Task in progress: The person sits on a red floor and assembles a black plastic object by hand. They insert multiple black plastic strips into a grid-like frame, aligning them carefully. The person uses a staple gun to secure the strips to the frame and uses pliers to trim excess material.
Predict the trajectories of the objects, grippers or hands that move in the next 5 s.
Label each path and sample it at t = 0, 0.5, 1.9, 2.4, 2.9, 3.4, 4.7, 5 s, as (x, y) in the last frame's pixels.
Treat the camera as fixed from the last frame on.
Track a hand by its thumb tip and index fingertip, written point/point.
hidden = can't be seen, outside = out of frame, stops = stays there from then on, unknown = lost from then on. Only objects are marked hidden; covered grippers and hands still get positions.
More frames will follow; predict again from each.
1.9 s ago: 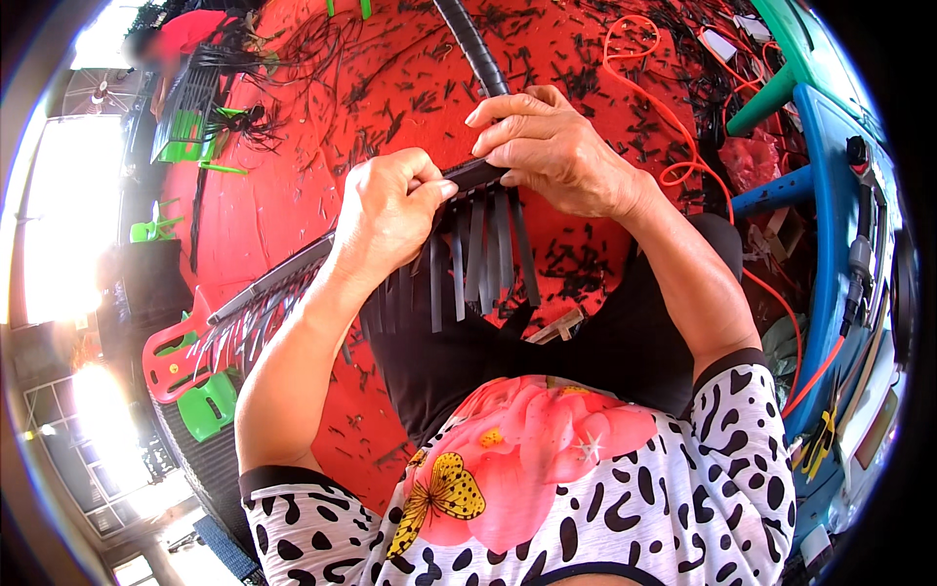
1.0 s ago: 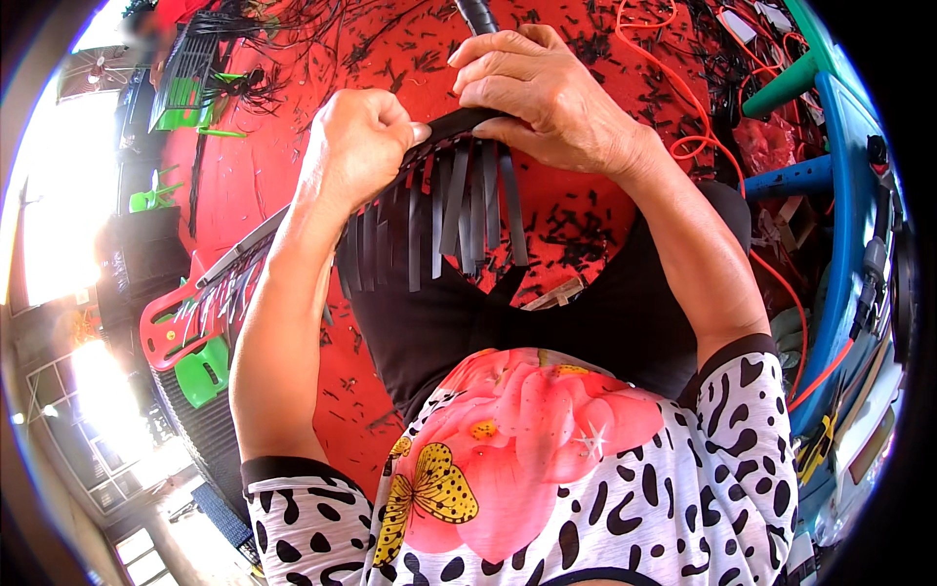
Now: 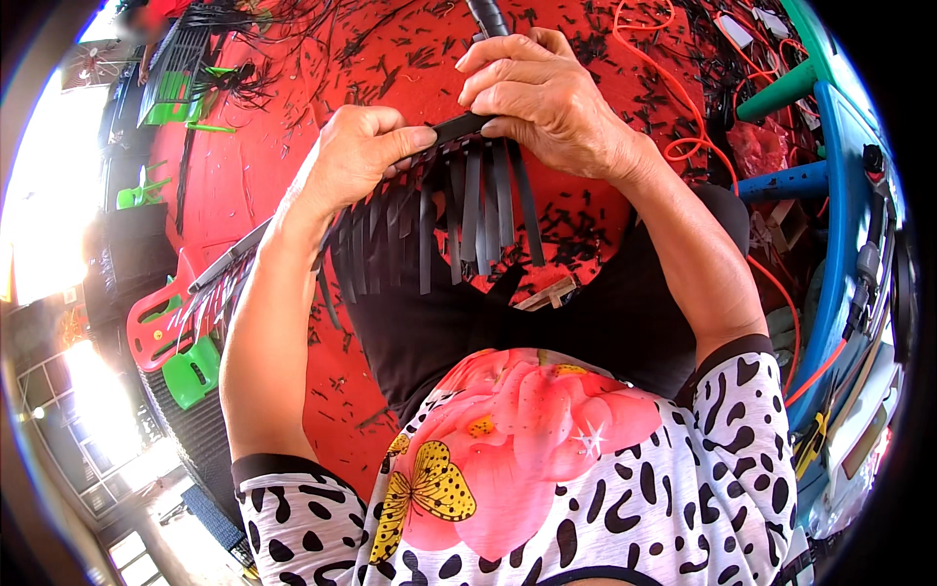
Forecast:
black woven plastic frame: (454, 132) (467, 120) (444, 31) (450, 7) (449, 23) (418, 148) (460, 157) (461, 152)
left hand: (432, 132)/(406, 159) (438, 133)/(414, 156) (390, 59)/(377, 85) (371, 20)/(358, 46) (387, 48)/(375, 76) (484, 209)/(466, 212) (506, 216)/(479, 212) (506, 209)/(481, 207)
right hand: (486, 132)/(482, 114) (559, 125)/(560, 62) (469, 41)/outside (495, 56)/(502, 32) (513, 43)/(522, 19) (531, 208)/(521, 180) (541, 209)/(543, 204) (549, 212)/(544, 195)

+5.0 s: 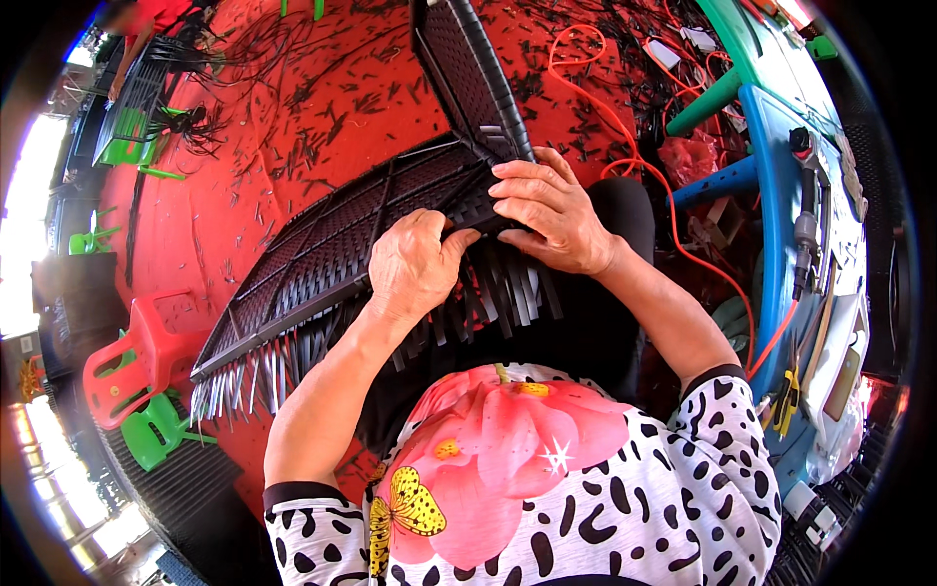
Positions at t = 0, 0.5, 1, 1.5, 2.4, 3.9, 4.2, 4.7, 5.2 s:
black woven plastic frame: (425, 183) (421, 181) (422, 182) (419, 178) (459, 148) (464, 131) (466, 129) (478, 139) (479, 138)
left hand: (467, 235)/(444, 235) (469, 230)/(443, 231) (467, 231)/(446, 228) (467, 228)/(469, 204) (456, 169)/(446, 170) (485, 159)/(473, 169) (480, 160)/(467, 173) (488, 166)/(469, 183) (491, 162)/(476, 184)
right hand: (507, 232)/(504, 215) (511, 223)/(512, 198) (513, 219)/(516, 203) (506, 203)/(510, 191) (497, 170)/(504, 156) (495, 173)/(509, 149) (505, 163)/(510, 135) (505, 154)/(518, 141) (506, 154)/(520, 136)

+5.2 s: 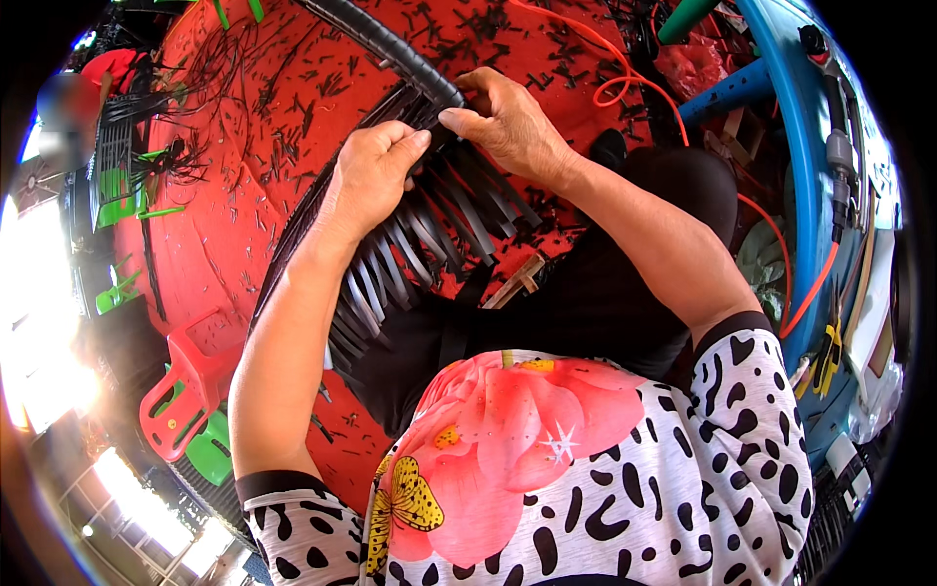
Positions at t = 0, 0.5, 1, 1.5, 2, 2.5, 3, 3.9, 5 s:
black woven plastic frame: (407, 108) (421, 154) (410, 157) (419, 154) (420, 153) (426, 146) (425, 145) (418, 147) (405, 93)
left hand: (426, 132)/(422, 159) (429, 119)/(429, 131) (434, 111)/(428, 134) (439, 114)/(421, 134) (444, 110)/(430, 129) (449, 101)/(449, 118) (448, 102)/(447, 116) (447, 107)/(447, 116) (445, 128)/(444, 118)
right hand: (440, 118)/(461, 88) (442, 108)/(457, 84) (443, 104)/(450, 82) (477, 110)/(479, 118) (462, 114)/(462, 123) (468, 104)/(469, 114) (468, 108)/(464, 113) (454, 116)/(497, 65) (455, 122)/(455, 61)

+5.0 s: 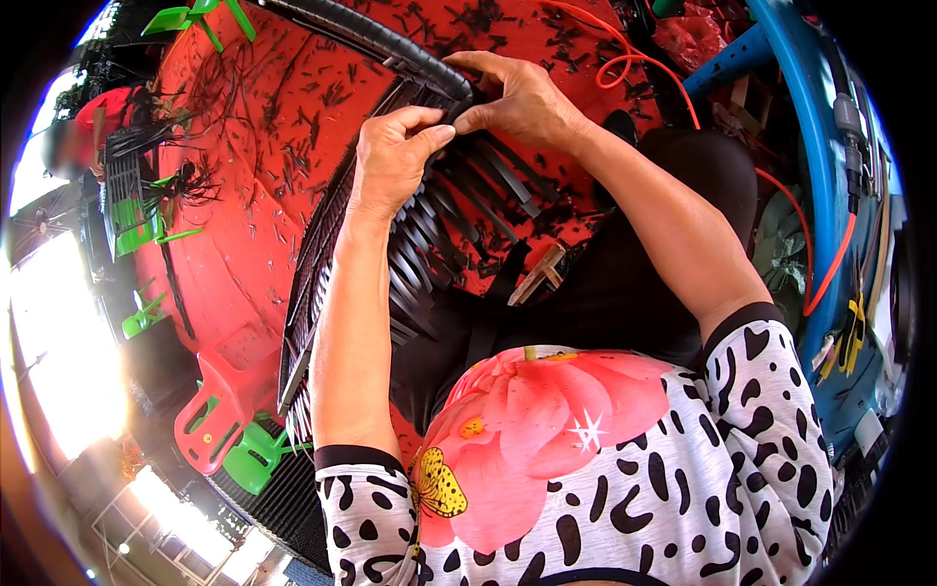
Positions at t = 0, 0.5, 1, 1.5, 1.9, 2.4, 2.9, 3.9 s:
black woven plastic frame: (403, 100) (379, 119) (375, 123) (371, 130) (366, 134) (354, 147) (347, 169) (335, 202)
left hand: (447, 130)/(445, 120) (452, 140)/(453, 132) (451, 138)/(449, 129) (453, 148)/(445, 139) (442, 147)/(445, 141) (449, 156)/(442, 143) (447, 155)/(436, 135) (445, 162)/(435, 143)
right hand: (455, 123)/(448, 61) (458, 117)/(460, 69) (454, 117)/(461, 72) (467, 81)/(475, 92) (441, 137)/(454, 95) (479, 156)/(451, 98) (466, 154)/(459, 149) (463, 180)/(466, 159)

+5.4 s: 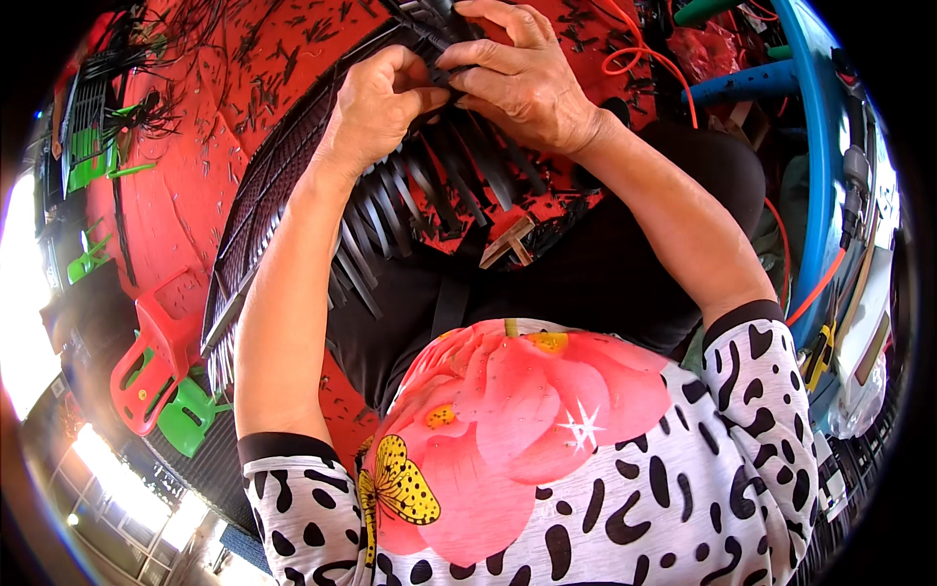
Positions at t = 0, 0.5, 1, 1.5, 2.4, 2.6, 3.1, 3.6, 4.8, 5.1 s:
black woven plastic frame: (310, 117) (312, 124) (310, 133) (370, 52) (387, 61) (405, 55) (345, 55) (309, 91) (316, 112) (318, 114)
grey pneumatic staple gun: (852, 114) (852, 114) (852, 114) (852, 114) (852, 114) (852, 114) hidden hidden (487, 162) (473, 163)
left hand: (436, 93)/(424, 87) (426, 97)/(429, 99) (418, 95)/(404, 92) (412, 104)/(399, 105) (396, 93)/(386, 95) (400, 86)/(390, 90) (411, 96)/(395, 93) (421, 98)/(401, 91) (415, 112)/(409, 101) (415, 112)/(409, 101)
right hand: (471, 95)/(469, 86) (469, 90)/(462, 76) (462, 78)/(465, 73) (460, 93)/(464, 85) (733, 130)/(746, 99) (824, 238)/(836, 227) (843, 109)/(868, 136) (839, 112)/(851, 123) (636, 202)/(538, 134) (624, 198)/(529, 132)

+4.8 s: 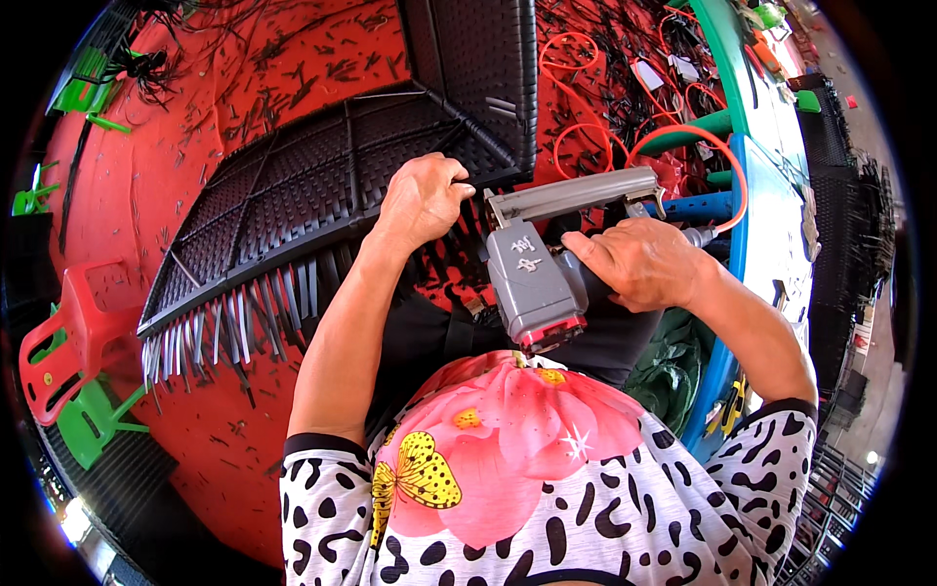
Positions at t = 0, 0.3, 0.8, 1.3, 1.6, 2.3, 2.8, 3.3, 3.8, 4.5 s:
black woven plastic frame: (378, 154) (379, 156) (380, 159) (376, 161) (375, 163) (375, 165) (375, 165) (376, 168) (375, 151) (440, 139)
grey pneumatic staple gun: (564, 249) (556, 249) (560, 248) (560, 244) (559, 244) (560, 244) (560, 244) (570, 242) (773, 198) (771, 201)
left hand: (465, 189)/(459, 178) (465, 189)/(459, 178) (461, 191)/(459, 177) (458, 195)/(460, 178) (463, 200)/(462, 175) (452, 204)/(461, 197) (453, 208)/(462, 200) (460, 203)/(463, 200) (458, 198)/(455, 183) (431, 196)/(427, 183)
right hand: (614, 291)/(571, 236) (608, 288)/(566, 233) (610, 281)/(574, 224) (610, 276)/(573, 218) (609, 276)/(572, 218) (614, 275)/(573, 218) (611, 273)/(573, 219) (620, 274)/(587, 219) (753, 207)/(773, 181) (752, 203)/(776, 203)

